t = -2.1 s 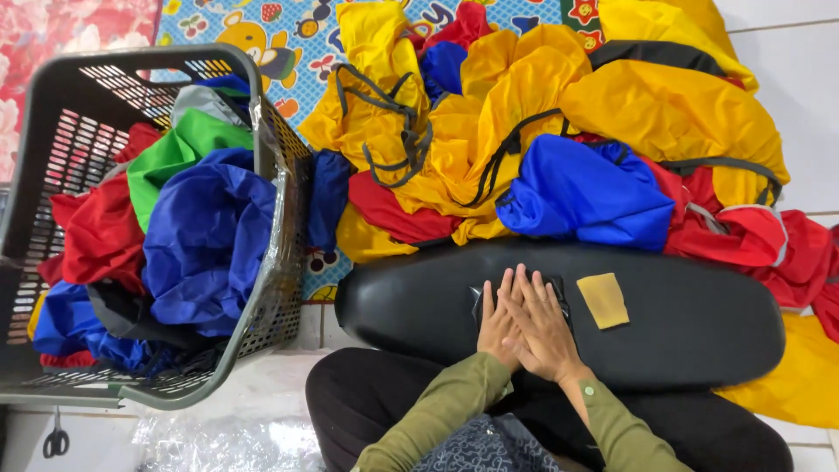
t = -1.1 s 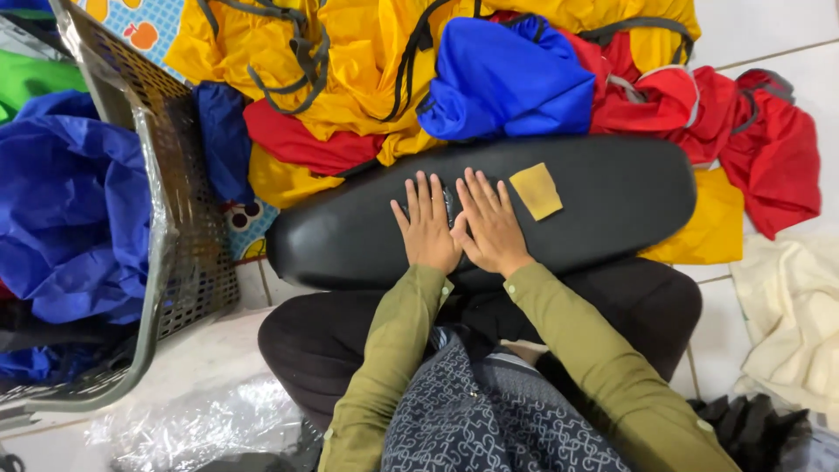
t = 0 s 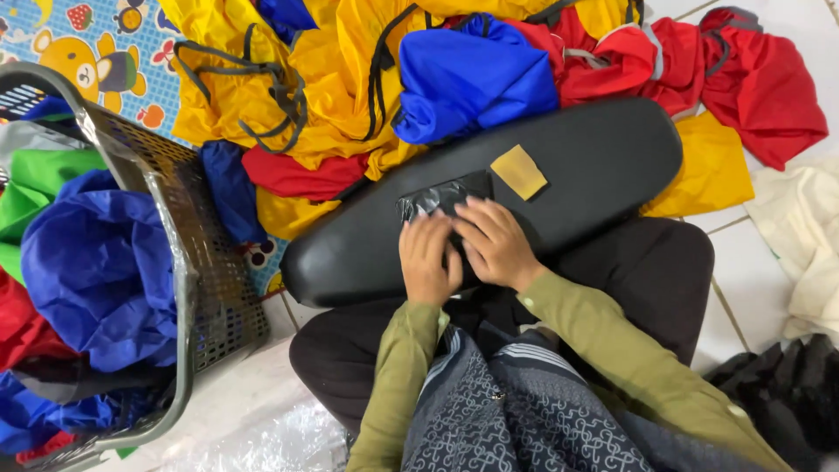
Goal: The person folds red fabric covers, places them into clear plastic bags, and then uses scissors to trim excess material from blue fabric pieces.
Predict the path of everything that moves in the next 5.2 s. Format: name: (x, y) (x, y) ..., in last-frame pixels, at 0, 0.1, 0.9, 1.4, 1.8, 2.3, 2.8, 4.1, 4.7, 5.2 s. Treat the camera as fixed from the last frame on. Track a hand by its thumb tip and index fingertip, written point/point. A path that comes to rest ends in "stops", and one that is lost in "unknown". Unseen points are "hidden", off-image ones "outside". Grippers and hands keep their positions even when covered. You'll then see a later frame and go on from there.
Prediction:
black cover packed in clear plastic: (446, 202) (445, 209) (442, 197) (454, 215) (683, 266) outside (746, 285) stops
small tan rectangular pad: (519, 172) (519, 172) (519, 172) (519, 172) (519, 172) (519, 172) (519, 172) (499, 170) (503, 173) (502, 177)
blue fabric cover with dark trim: (475, 81) (475, 81) (475, 81) (475, 81) (475, 81) (475, 81) (475, 81) (393, 40) (332, 43) (336, 94)
yellow fabric cover with dark trim: (343, 98) (343, 98) (343, 98) (343, 98) (343, 98) (343, 98) (343, 98) (343, 98) (351, 148) (356, 170)
left hand: (450, 245)/(452, 220) (441, 224)/(435, 186) (443, 220)/(434, 179) (444, 248)/(435, 230) (449, 250)/(434, 229) (447, 243)/(444, 233) (444, 243)/(443, 230) (252, 48)/(251, 7) (474, 80)/(465, 36) (363, 133)/(347, 132)
right hand: (464, 240)/(452, 222) (446, 220)/(436, 193) (443, 217)/(433, 183) (454, 230)/(480, 212) (687, 324)/(705, 281) outside (752, 310)/(819, 289) (494, 177)/(495, 151) (497, 182)/(499, 154) (498, 184)/(499, 156)

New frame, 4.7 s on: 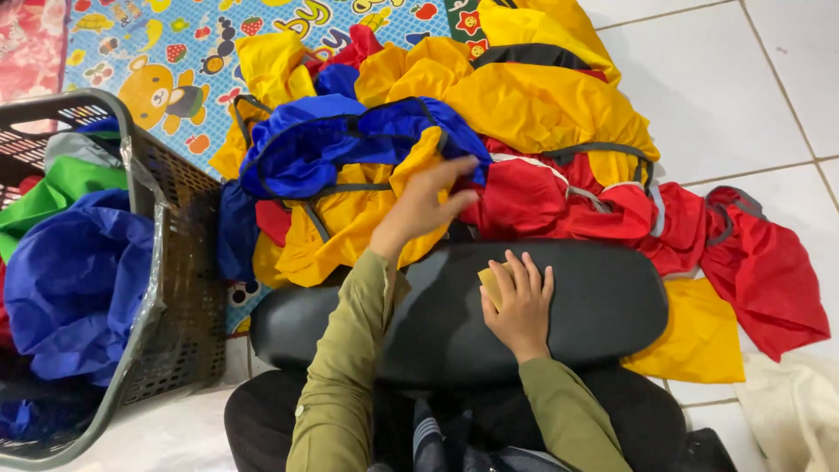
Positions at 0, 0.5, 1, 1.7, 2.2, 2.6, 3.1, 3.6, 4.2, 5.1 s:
small tan rectangular pad: (494, 281) (493, 285) (496, 297) (496, 299) (498, 297) (502, 303) (502, 299) (501, 296) (497, 297) (569, 370)
blue fabric cover with dark trim: (361, 138) (363, 166) (484, 162) (458, 146) stops
yellow fabric cover with dark trim: (357, 223) (368, 232) (495, 257) (448, 249) stops
red fabric cover with dark trim: (273, 219) (273, 219) (273, 219) (327, 209) (280, 129) (391, 141) (370, 145) stops
blue fabric cover with dark trim: (337, 81) (337, 81) (337, 81) (337, 81) (337, 81) (337, 81) (337, 81) (339, 133) (261, 146) outside
left hand: (478, 198)/(478, 160) (381, 204)/(366, 200) (486, 270)/(499, 224) (312, 208)/(291, 198) (295, 148)/(232, 118) (399, 147)/(387, 129) (372, 162)/(336, 114) (359, 178)/(363, 173) (248, 150)/(240, 111) outside
right hand: (485, 288)/(492, 264) (485, 291)/(491, 265) (491, 293)/(500, 279) (489, 294)/(500, 284) (488, 294)/(503, 271) (493, 294)/(505, 279) (491, 291)/(503, 268) (489, 289)/(502, 272) (487, 290)/(498, 273) (567, 385)/(581, 364)

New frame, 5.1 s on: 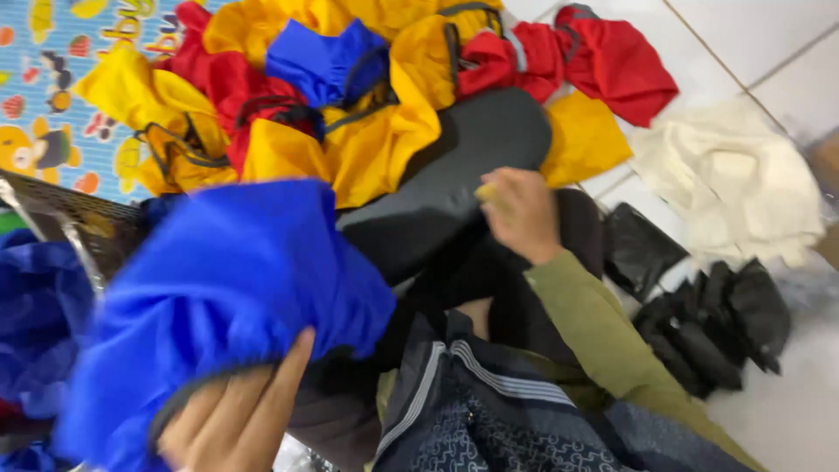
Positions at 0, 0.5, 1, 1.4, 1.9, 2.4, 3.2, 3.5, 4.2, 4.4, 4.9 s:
small tan rectangular pad: (488, 193) (548, 206) (605, 218) stops
blue fabric cover with dark trim: (223, 308) (344, 335) (353, 323) (307, 324) (284, 371) (263, 373) (296, 353) (287, 355) (301, 341) (299, 338) (306, 346)
black-handled scissors: hidden hidden hidden hidden (641, 249) (432, 358) (398, 370) (422, 349) (434, 342) (432, 341) (430, 353)
left hand: (269, 376)/(303, 340) (372, 351)/(375, 352) (350, 340)/(355, 336) (309, 316)/(305, 298) (308, 348)/(303, 334) (311, 368)/(303, 364) (367, 375)/(335, 336) (360, 375)/(313, 327) (369, 369)/(324, 312) (366, 367)/(322, 309) (375, 375)/(336, 315)
right hand: (488, 202)/(491, 180) (593, 241)/(595, 225) (584, 281)/(574, 279) (581, 281)/(574, 282) (629, 264)/(635, 250) (382, 369)/(388, 331) (383, 375)/(380, 337) (415, 353)/(411, 321) (447, 334)/(419, 316) (439, 339)/(415, 314) (428, 376)/(407, 322)

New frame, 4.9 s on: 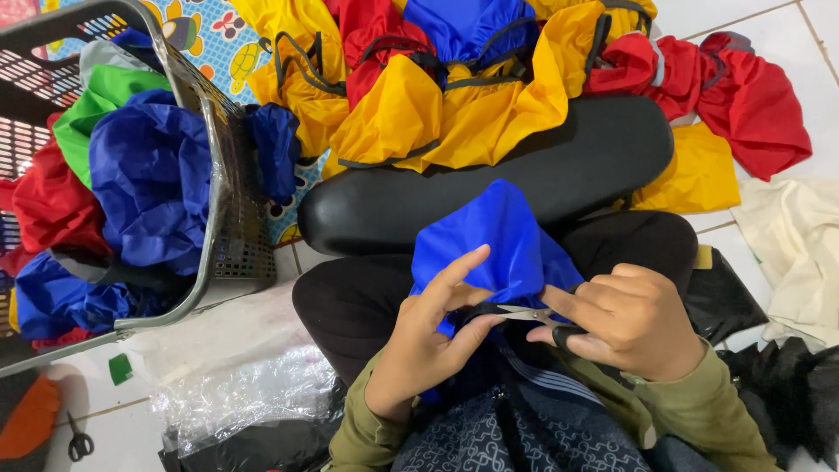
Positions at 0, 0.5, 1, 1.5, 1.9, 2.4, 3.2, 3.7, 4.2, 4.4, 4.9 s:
blue fabric cover with dark trim: (489, 260) (513, 298) (515, 354) (530, 365) (499, 328) (500, 336) (552, 367) (544, 362) (454, 365) (434, 350) (452, 362)
black-handled scissors: (544, 317) (560, 350) (577, 398) (655, 410) (587, 365) (656, 309) (710, 272) (714, 268) (644, 321) (560, 336) (648, 285)
left hand: (500, 318)/(485, 249) (519, 364)/(502, 293) (532, 420)/(519, 350) (499, 410)/(470, 351) (491, 378)/(500, 363) (459, 361)/(471, 351) (493, 419)/(484, 437) (498, 400)/(496, 420) (439, 421)/(477, 427) (452, 460)/(484, 445) (313, 411)/(348, 417)
right hand: (530, 339)/(534, 281) (572, 346)/(561, 319) (565, 407)/(578, 363) (573, 428)/(611, 375) (532, 359)/(554, 338) (593, 337)/(615, 326) (650, 296)/(669, 279) (649, 283)/(674, 273) (571, 325)/(598, 284) (520, 326)/(537, 294) (587, 309)/(599, 291)

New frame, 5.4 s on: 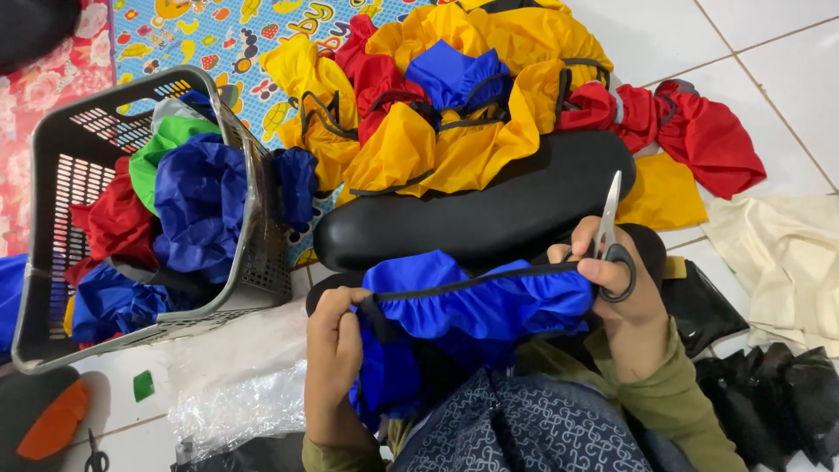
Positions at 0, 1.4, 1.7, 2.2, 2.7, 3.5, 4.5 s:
blue fabric cover with dark trim: (465, 304) (447, 302) (449, 301) (461, 311) (431, 311) (418, 304) (448, 303)
black-handled scissors: (606, 237) (550, 307) (551, 305) (615, 282) (550, 286) (471, 332) (513, 318)
left hand: (348, 313)/(372, 312) (490, 303)/(491, 304) (494, 302)/(496, 302) (467, 293)/(465, 304) (396, 292)/(400, 304) (389, 312)/(377, 316) (439, 309)/(426, 316)
right hand: (579, 262)/(579, 258) (552, 323)/(569, 283) (557, 316)/(570, 285) (563, 323)/(582, 263) (511, 309)/(513, 283) (473, 331)/(484, 295) (526, 322)/(524, 284)

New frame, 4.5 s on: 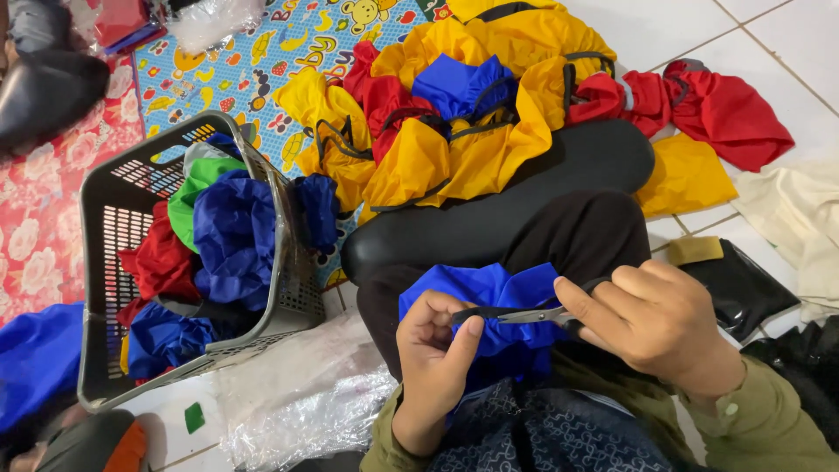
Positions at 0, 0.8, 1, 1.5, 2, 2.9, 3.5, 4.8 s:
blue fabric cover with dark trim: (488, 308) (512, 305) (514, 306) (499, 306) (516, 285) (501, 284) (527, 277) (535, 249)
black-handled scissors: (553, 316) (593, 294) (648, 261) (574, 280) (706, 216) (626, 225) (663, 199) (684, 229)
left hand: (479, 315)/(467, 322) (498, 297)/(486, 308) (489, 294)/(476, 307) (437, 286)/(434, 299) (414, 309)/(410, 313) (433, 273)/(444, 287) (440, 285)/(443, 281) (495, 261)/(472, 255)
right hand: (567, 319)/(561, 282) (586, 294)/(596, 270) (603, 271)/(635, 243) (559, 296)/(550, 252) (643, 212)/(662, 186) (579, 245)/(583, 216) (632, 242)/(631, 221) (627, 227)/(658, 209)

